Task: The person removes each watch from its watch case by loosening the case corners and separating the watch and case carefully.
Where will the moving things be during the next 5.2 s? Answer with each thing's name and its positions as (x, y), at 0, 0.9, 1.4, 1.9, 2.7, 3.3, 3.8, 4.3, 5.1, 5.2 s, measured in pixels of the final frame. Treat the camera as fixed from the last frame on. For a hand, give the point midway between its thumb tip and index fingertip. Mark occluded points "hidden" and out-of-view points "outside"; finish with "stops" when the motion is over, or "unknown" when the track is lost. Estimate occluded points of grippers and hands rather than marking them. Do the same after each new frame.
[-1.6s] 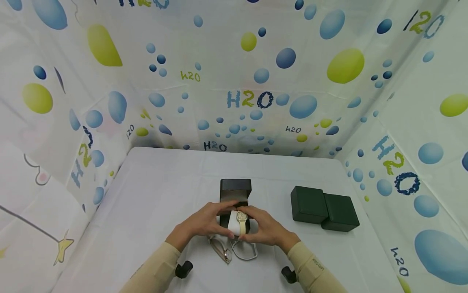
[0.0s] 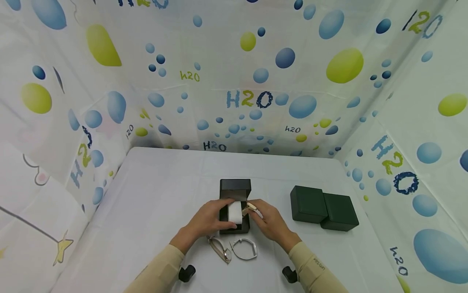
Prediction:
gold wristwatch: (252, 209) (252, 207) (253, 208) (242, 214) (233, 221) (227, 222) (209, 218) (206, 228) (207, 240) (207, 241)
left hand: (230, 213) (231, 215) (230, 214) (230, 209) (232, 220) (227, 224) (208, 220) (203, 229) (206, 246) (206, 247)
right hand: (241, 208) (242, 208) (242, 208) (233, 211) (227, 218) stops

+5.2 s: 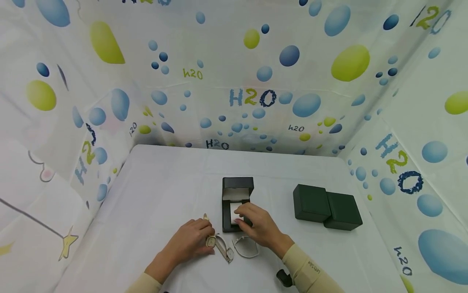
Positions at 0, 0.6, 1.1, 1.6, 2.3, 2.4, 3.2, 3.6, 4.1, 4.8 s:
left hand: (209, 245) (216, 228) (218, 202) (216, 179) (225, 173) (225, 173) (223, 178) (224, 181) (223, 182) (223, 187)
right hand: (229, 218) (230, 217) (230, 217) (230, 217) (232, 213) (233, 212) (241, 184) (242, 178) (241, 181) (241, 186)

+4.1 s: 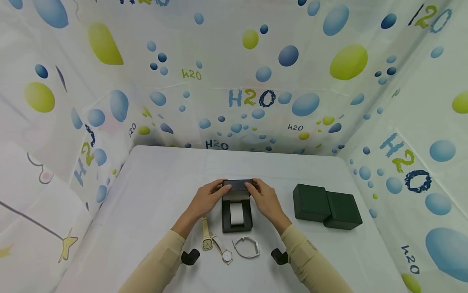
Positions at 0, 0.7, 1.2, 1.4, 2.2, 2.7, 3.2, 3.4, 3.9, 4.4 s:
left hand: (223, 182) (223, 187) (224, 193) (224, 196) (224, 205) (225, 214) (224, 214) (221, 211) (214, 209) (213, 209)
right hand: (241, 181) (241, 186) (241, 192) (242, 195) (244, 206) (242, 215) (232, 216) (227, 215) (214, 213) (216, 213)

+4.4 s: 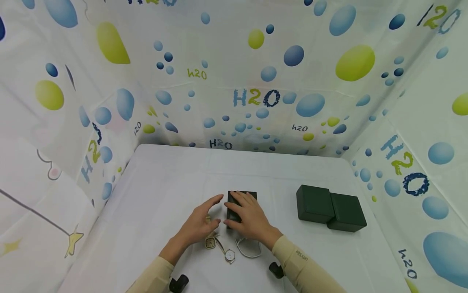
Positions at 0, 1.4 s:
black hinged watch case: (242, 209) (271, 206)
right hand: (219, 212) (250, 205)

